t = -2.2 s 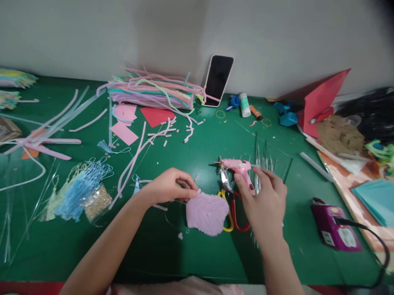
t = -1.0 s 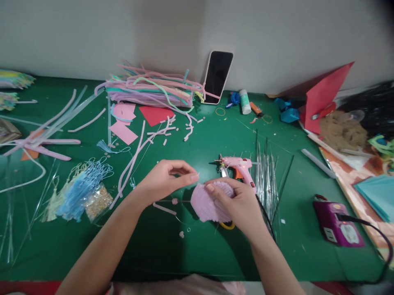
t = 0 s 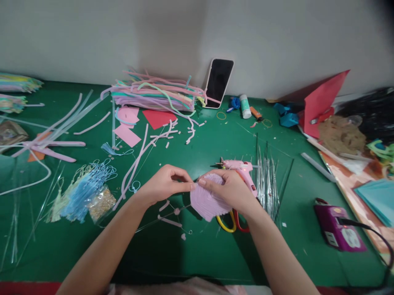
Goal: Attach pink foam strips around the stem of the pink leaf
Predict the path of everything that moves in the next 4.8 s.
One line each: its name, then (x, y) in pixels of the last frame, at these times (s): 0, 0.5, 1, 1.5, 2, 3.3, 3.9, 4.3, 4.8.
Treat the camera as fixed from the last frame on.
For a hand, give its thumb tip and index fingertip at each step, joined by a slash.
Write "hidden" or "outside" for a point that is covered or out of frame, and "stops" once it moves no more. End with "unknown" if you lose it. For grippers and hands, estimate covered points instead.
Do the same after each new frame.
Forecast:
pink pipe-cleaner leaf with clear stem: (208, 199) (199, 174) (193, 166) (183, 170) (180, 170) (170, 167) stops
scissors with red and yellow handles: (233, 220) (233, 220) (233, 220) (233, 220) (233, 220) (235, 207) (224, 196) (226, 190) (226, 188)
left hand: (197, 189)/(195, 190) (182, 171)/(179, 175) (182, 168)/(183, 168) (189, 171)/(188, 164) (187, 168)/(187, 163) (167, 159)/(172, 164) (168, 161)/(171, 155) (167, 163)/(180, 152) (170, 163)/(184, 154)
right hand: (198, 180)/(198, 183) (220, 167)/(204, 169) (207, 179)/(203, 183) (200, 181)/(203, 185) (201, 181)/(203, 179) (224, 218)/(228, 199) (204, 215)/(223, 180) (227, 193)/(226, 175) (226, 190)/(225, 175)

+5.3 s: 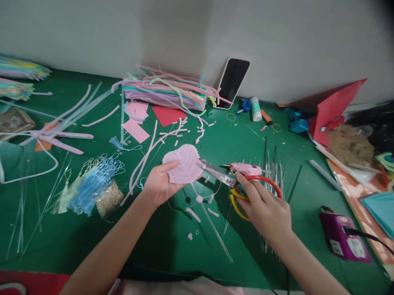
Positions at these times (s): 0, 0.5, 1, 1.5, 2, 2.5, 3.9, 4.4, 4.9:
pink pipe-cleaner leaf with clear stem: (183, 164) (184, 165) (185, 167) (188, 169) (194, 176) (194, 177) (206, 164) (205, 166) (206, 176)
scissors with red and yellow handles: (236, 184) (234, 180) (235, 181) (234, 192) (221, 218) stops
left hand: (179, 161)/(186, 153) (181, 162)/(187, 153) (182, 162)/(188, 155) (184, 163)/(189, 156) (193, 170)/(196, 163) (194, 170)/(197, 165) (191, 169)/(188, 177) (190, 169)/(189, 175) (193, 175)/(189, 180)
right hand: (238, 190)/(236, 175) (241, 181)/(237, 171) (242, 181)/(241, 178) (230, 192)/(237, 189) (217, 185)/(218, 194) (210, 187)/(213, 194) (225, 172)/(226, 181) (221, 175)/(221, 184) (211, 174)/(206, 172)

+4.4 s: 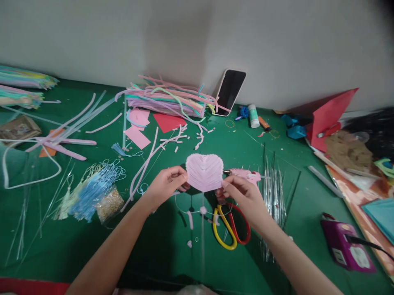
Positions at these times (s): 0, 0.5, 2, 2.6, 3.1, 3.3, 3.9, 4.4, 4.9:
pink pipe-cleaner leaf with clear stem: (204, 172) (206, 182) (196, 190) (192, 181) (205, 164) (206, 163) (204, 158) (195, 151) (208, 155)
left hand: (189, 175)/(188, 181) (193, 181)/(189, 186) (194, 182)/(196, 178) (178, 159)/(188, 166) (188, 171)/(192, 176) (195, 188)/(196, 186) (193, 190)/(190, 175) (188, 176)/(185, 169) (194, 191)/(198, 179)
right hand: (220, 182)/(221, 191) (210, 180)/(205, 178) (197, 185)/(192, 183) (202, 178)/(193, 182) (211, 173)/(208, 167) (213, 171)/(210, 169) (212, 169)/(207, 167) (201, 181)/(197, 177) (223, 180)/(208, 160)

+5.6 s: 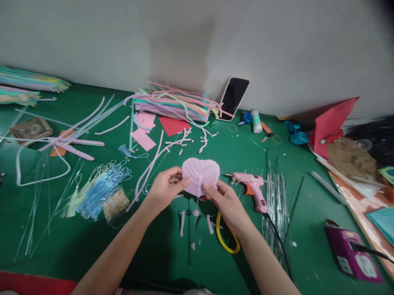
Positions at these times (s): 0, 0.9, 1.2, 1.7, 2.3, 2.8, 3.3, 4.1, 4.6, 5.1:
pink pipe-cleaner leaf with clear stem: (200, 176) (195, 186) (193, 183) (196, 186) (200, 187) stops
short pink pipe-cleaner strip: (168, 202) (168, 202) (168, 202) (177, 199) (175, 188) (203, 192) (203, 191) (180, 183) stops
medium pink pipe cleaner: (153, 164) (153, 164) (153, 164) (153, 164) (153, 164) (153, 164) (153, 164) (153, 164) (155, 156) (188, 162)
left hand: (194, 179)/(188, 181) (199, 184)/(195, 177) (173, 163)/(174, 162) (173, 198)/(172, 197) (169, 194)/(167, 201) (200, 203)/(198, 203) (201, 202)/(196, 209) (178, 185)/(174, 186) (148, 167)/(147, 172) (172, 176)/(171, 181)
right hand: (204, 183)/(198, 181) (195, 189)/(194, 187) (197, 182)/(196, 188) (210, 197)/(209, 196) (217, 199)/(214, 197) (201, 178)/(201, 182) (200, 174)/(201, 177) (206, 169)/(207, 169) (206, 184)/(204, 187) (197, 178)/(195, 177)

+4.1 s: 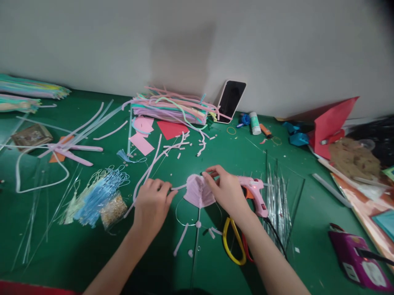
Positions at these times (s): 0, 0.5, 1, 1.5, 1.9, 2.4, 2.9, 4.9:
medium pink pipe cleaner: (153, 164) (153, 161) (184, 168) (194, 183) (173, 181) (169, 183) stops
bundle of pastel pipe cleaners: (171, 111) (171, 111) (171, 111) (171, 111) (171, 111) (169, 116) (152, 136) hidden
left hand: (176, 190)/(172, 191) (146, 172)/(145, 177) (169, 182)/(168, 186) (167, 194)/(164, 205) (155, 190)/(156, 192) (141, 175)/(144, 177) (169, 140)/(165, 128) unknown
right hand: (204, 173)/(205, 173) (204, 189)/(203, 192) (195, 183)/(193, 182) (221, 171)/(214, 174) (196, 127)/(195, 118) (185, 123)/(182, 110) (183, 148)/(179, 133) (228, 170)/(207, 188)

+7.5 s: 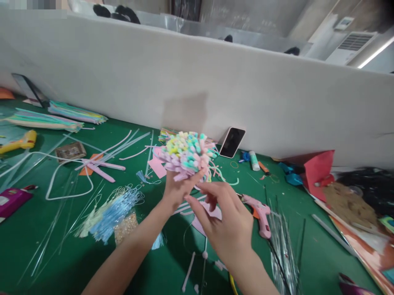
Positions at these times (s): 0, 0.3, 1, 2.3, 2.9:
bundle of pastel pipe cleaners: (187, 156) (204, 168) hidden (127, 143) (179, 177)
left hand: (201, 171)/(196, 168) (210, 177)/(207, 177) unknown
right hand: (193, 196)/(196, 189) (200, 192)/(197, 194) (243, 204)/(255, 193) (200, 153)/(203, 148) (233, 187)/(232, 181)

